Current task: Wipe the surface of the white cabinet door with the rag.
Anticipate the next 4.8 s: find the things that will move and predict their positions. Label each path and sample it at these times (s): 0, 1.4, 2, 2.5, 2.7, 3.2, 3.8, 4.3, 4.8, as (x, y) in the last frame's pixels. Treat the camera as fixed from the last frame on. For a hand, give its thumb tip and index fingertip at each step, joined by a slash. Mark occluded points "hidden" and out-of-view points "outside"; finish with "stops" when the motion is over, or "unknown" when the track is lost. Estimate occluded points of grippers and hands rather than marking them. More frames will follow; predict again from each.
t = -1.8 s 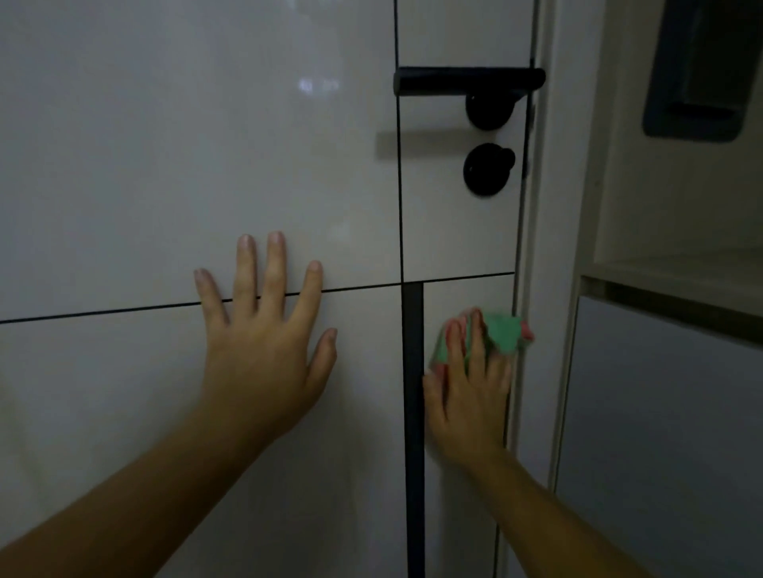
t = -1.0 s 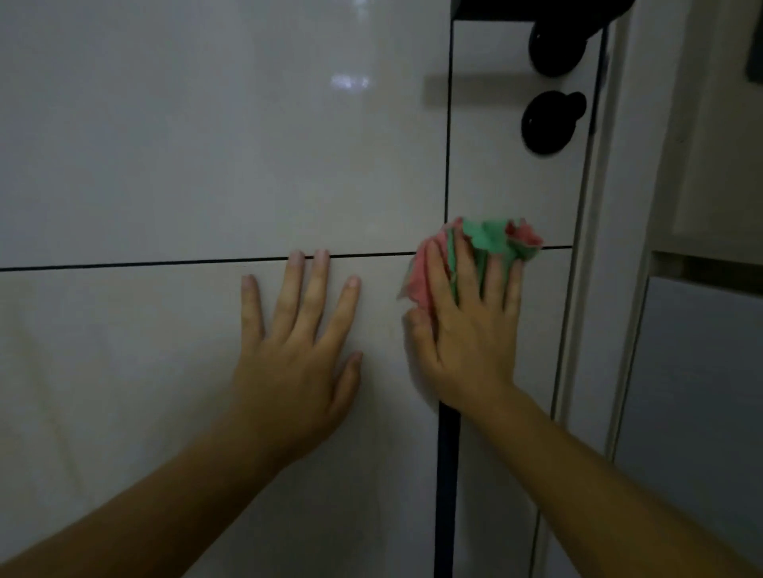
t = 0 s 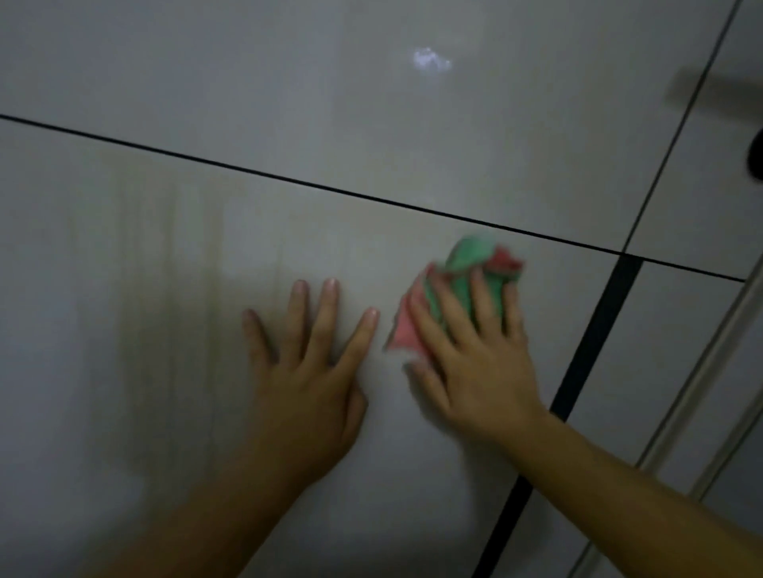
green and pink rag: (457, 294) (212, 330) (169, 302) (83, 264) (19, 171) outside outside (118, 293) (38, 296)
left hand: (354, 379)/(363, 307) (104, 315)/(66, 249) (38, 328)/outside (40, 363)/(3, 308) (5, 363)/outside (33, 426)/outside (23, 417)/outside (23, 431)/outside (29, 453)/outside
right hand: (411, 347)/(419, 284) (199, 382)/(180, 323) (161, 349)/(135, 297) (86, 314)/(51, 260) (14, 261)/outside outside outside (129, 340)/(84, 296) (50, 351)/(6, 302)

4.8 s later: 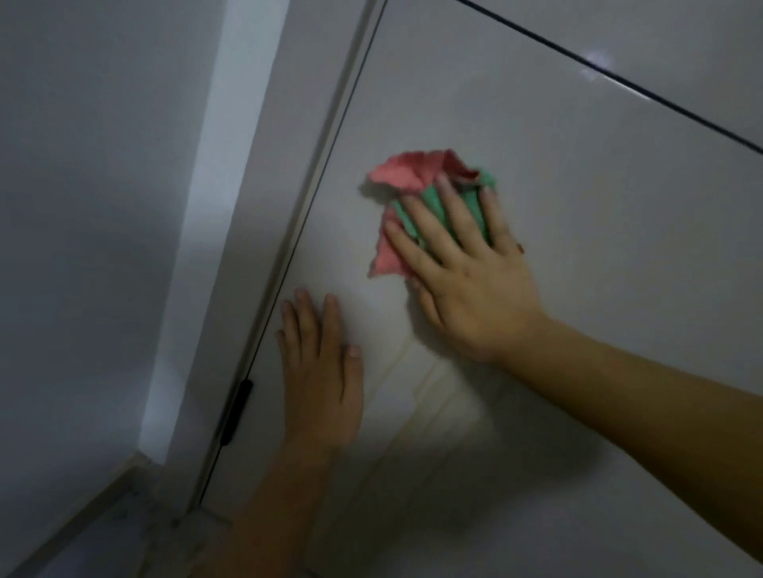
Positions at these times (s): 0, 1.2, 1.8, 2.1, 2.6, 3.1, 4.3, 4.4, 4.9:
green and pink rag: (433, 213) (553, 380) (651, 381) (686, 426) outside outside outside outside outside
left hand: (350, 348)/(326, 296) (355, 359)/(321, 315) (539, 393)/(554, 337) (543, 392)/(556, 334) (660, 447)/(688, 384) outside outside outside outside
right hand: (418, 267)/(404, 211) (531, 412)/(520, 365) (597, 408)/(616, 359) (642, 445)/(666, 399) (705, 484)/(751, 448) outside outside outside outside

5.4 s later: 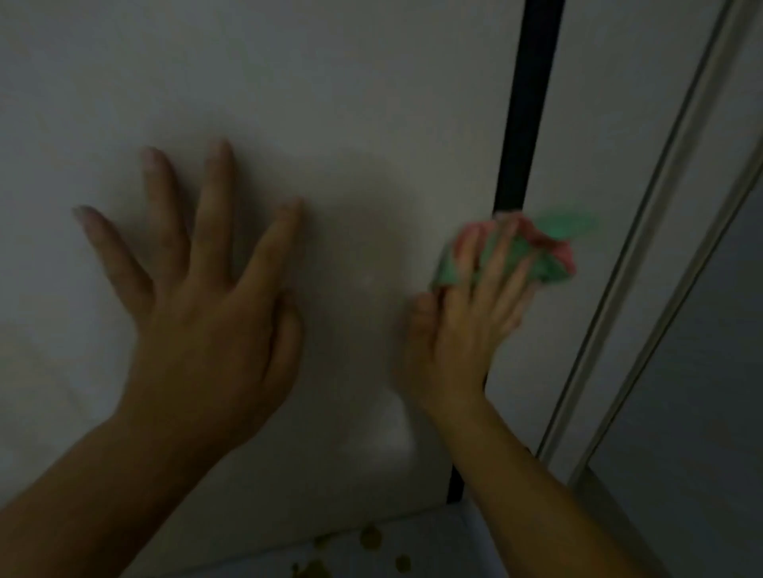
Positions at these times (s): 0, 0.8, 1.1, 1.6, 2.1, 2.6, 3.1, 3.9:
green and pink rag: (508, 254) (323, 239) (236, 343) (116, 353) outside outside outside outside
left hand: (284, 288)/(277, 191) (237, 291)/(229, 195) outside outside outside outside outside outside
right hand: (430, 282)/(481, 228) (277, 294)/(285, 231) (216, 394)/(214, 355) (109, 401)/(85, 350) outside outside outside outside

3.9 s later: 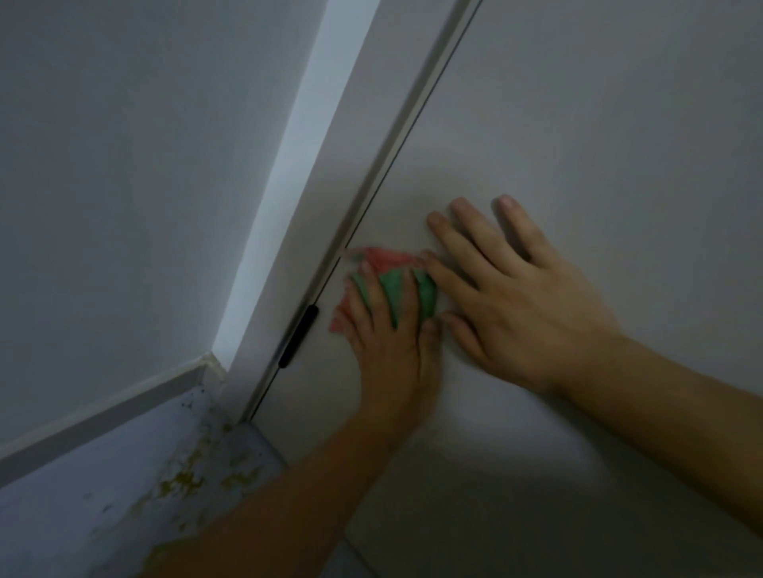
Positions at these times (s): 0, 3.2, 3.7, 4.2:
green and pink rag: (386, 291) (354, 474) (377, 490) (401, 507)
left hand: (424, 316)/(395, 268) (357, 478)/(332, 476) unknown
right hand: (447, 306)/(441, 242) (432, 413)/(418, 358) stops

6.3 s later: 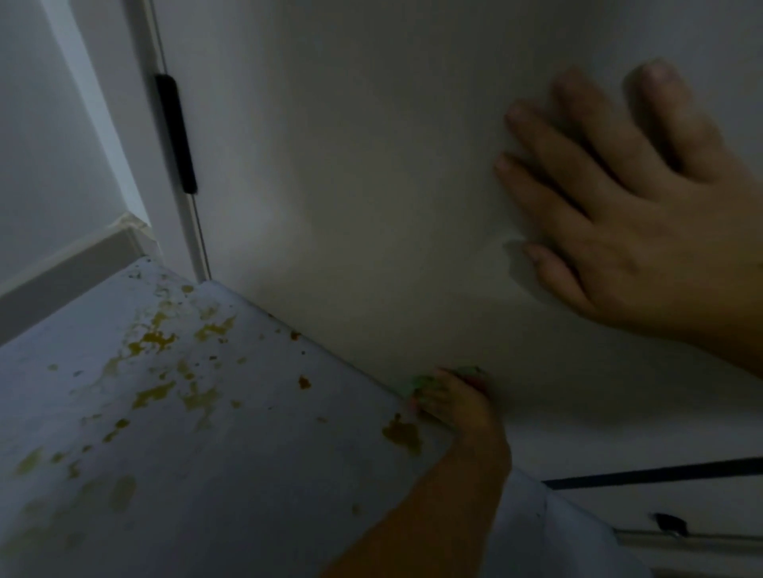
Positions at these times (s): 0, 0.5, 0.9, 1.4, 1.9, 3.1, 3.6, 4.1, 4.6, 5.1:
green and pink rag: (423, 339) (521, 353) (526, 277) (562, 277) (589, 293) outside outside outside outside outside
right hand: (536, 226)/(533, 129) (567, 211)/(538, 130) (721, 300)/(710, 217) (735, 302)/(718, 217) (589, 410)/(587, 344) outside outside outside outside outside

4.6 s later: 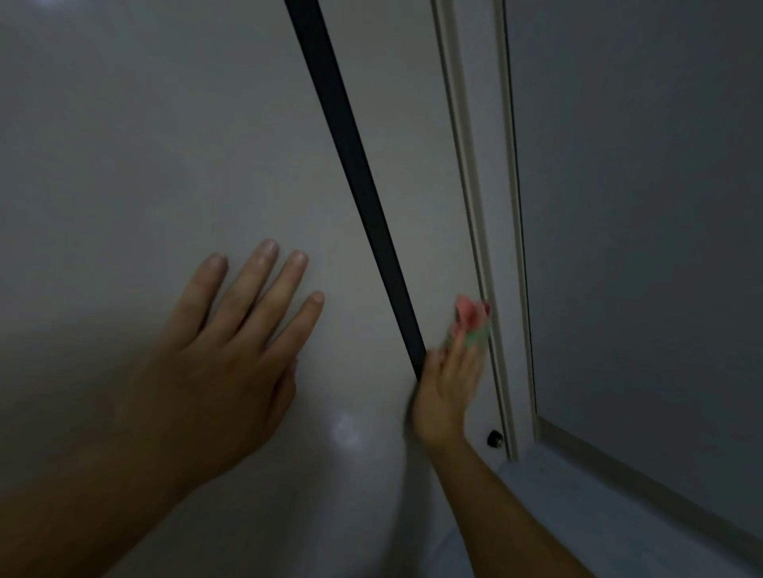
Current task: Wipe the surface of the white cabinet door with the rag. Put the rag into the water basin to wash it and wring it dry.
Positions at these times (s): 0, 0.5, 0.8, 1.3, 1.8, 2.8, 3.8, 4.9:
green and pink rag: (469, 325) (492, 396) (470, 399) (490, 449) (476, 493) outside hidden hidden
left hand: (287, 348)/(302, 279) (292, 353)/(306, 288) (298, 359)/(311, 282) (358, 417)/(375, 357) (358, 419)/(367, 365) (336, 429)/(343, 393) unknown
right hand: (444, 347)/(470, 314) (469, 394)/(487, 387) (447, 397)/(470, 388) (488, 440)/(470, 435) (460, 467)/(463, 475) (419, 491)/(395, 549) unknown

